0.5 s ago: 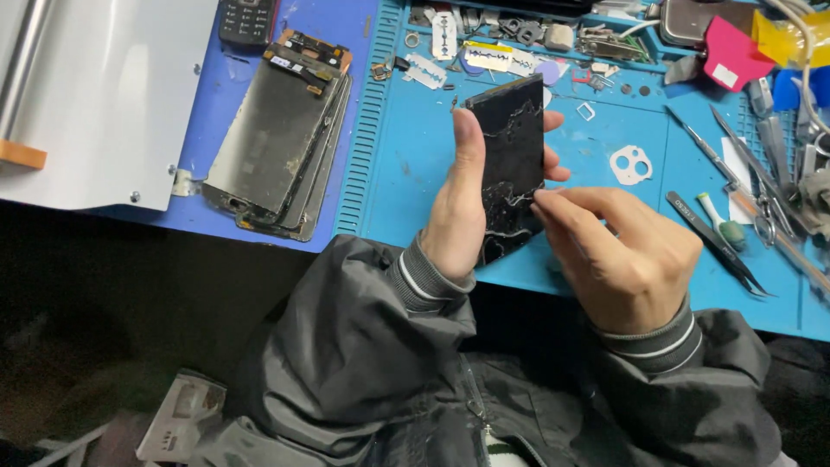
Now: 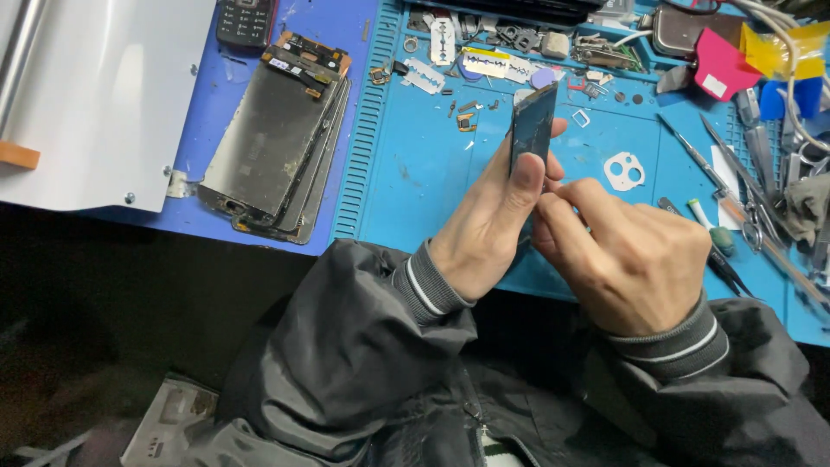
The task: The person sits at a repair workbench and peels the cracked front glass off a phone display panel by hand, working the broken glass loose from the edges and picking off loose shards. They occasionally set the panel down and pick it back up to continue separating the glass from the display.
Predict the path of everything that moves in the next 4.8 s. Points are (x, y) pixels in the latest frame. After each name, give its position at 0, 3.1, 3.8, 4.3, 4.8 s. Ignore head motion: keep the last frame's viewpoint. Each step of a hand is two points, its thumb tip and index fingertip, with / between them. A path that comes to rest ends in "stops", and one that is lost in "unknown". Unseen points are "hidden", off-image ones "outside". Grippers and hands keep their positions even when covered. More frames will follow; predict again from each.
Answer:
black cracked phone display panel: (530, 153) (572, 194) (588, 191) stops
left hand: (531, 164)/(564, 125) (597, 206)/(593, 180) (571, 233)/(575, 160) (573, 232)/(578, 163) (569, 227)/(573, 167)
right hand: (544, 199)/(556, 192) (824, 437)/(798, 424) (599, 235)/(603, 225) (599, 249)/(603, 238) (606, 240)/(601, 219)

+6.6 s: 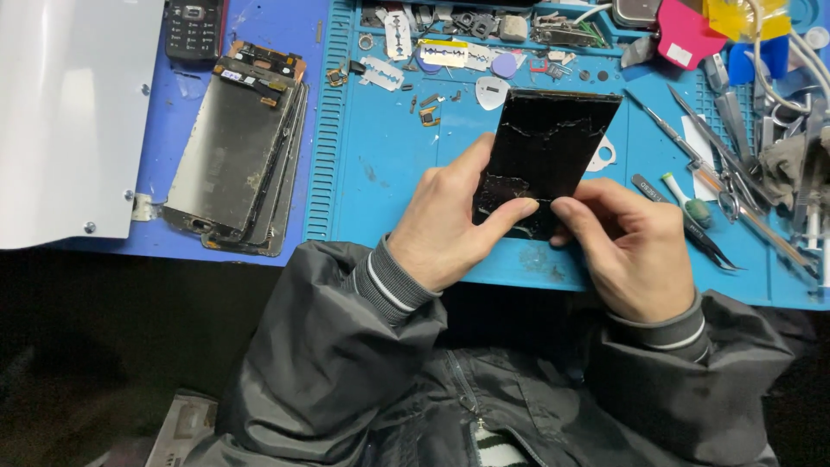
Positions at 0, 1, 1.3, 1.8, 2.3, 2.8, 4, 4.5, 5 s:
black cracked phone display panel: (545, 162) (540, 161) (541, 160) (539, 162) (536, 164) (532, 168) stops
left hand: (524, 206)/(516, 150) (519, 203)/(517, 154) (520, 204)/(514, 153) (521, 205)/(515, 147) (514, 189)/(528, 143) (566, 209)/(515, 133) (571, 219)/(523, 124) (547, 231)/(512, 122) (510, 215)/(505, 133)
right hand: (563, 210)/(556, 205) (561, 244)/(555, 195) (560, 213)/(554, 198) (565, 221)/(556, 210) (549, 232)/(551, 204) (551, 240)/(558, 213) (557, 239)/(559, 215) (552, 241)/(557, 215) (545, 239)/(553, 216)

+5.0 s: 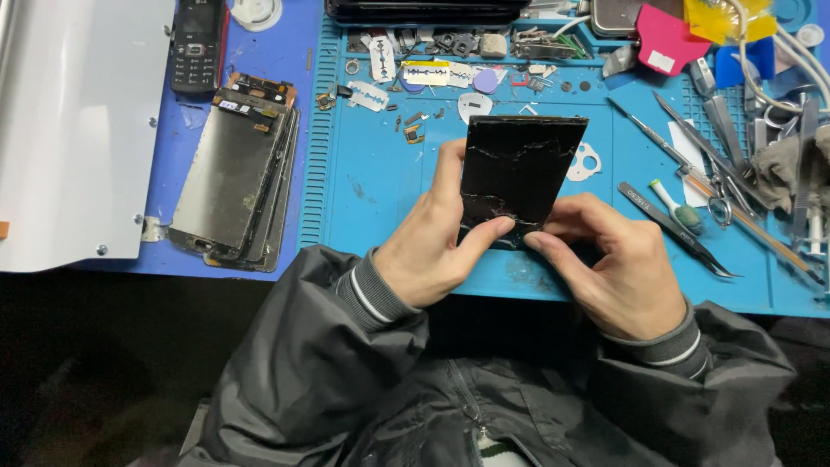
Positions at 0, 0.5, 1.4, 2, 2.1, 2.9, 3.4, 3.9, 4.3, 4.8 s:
left hand: (497, 223)/(487, 144) (505, 226)/(460, 124) (532, 222)/(496, 148) (525, 216)/(495, 140) (515, 212)/(484, 138) (490, 216)/(487, 140) (501, 216)/(470, 142) (512, 215)/(478, 146) (492, 233)/(485, 143) (484, 230)/(449, 138)

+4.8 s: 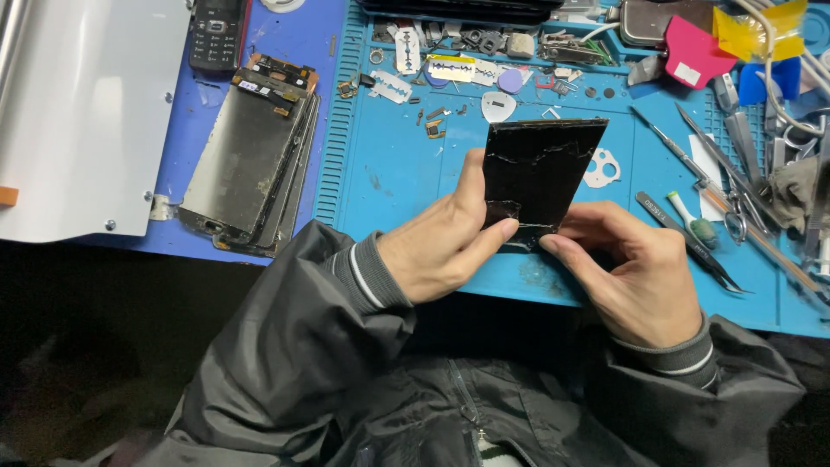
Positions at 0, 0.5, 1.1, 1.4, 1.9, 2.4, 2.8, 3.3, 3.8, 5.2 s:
black cracked phone display panel: (537, 182) (538, 181) (537, 181) (535, 183) (542, 156) (556, 173) stops
left hand: (503, 231)/(478, 135) (512, 221)/(505, 149) (516, 223)/(502, 135) (507, 224)/(509, 151) (502, 187)/(506, 173) (503, 206)/(515, 164) (508, 213)/(512, 194) (555, 219)/(516, 184) (510, 211)/(504, 175) (529, 208)/(508, 176)
right hand: (550, 249)/(554, 219) (551, 249)/(555, 215) (551, 249)/(555, 218) (552, 254)/(558, 221) (595, 225)/(582, 199) (568, 229)/(573, 204) (572, 232)/(571, 200) (571, 221)/(567, 214) stops

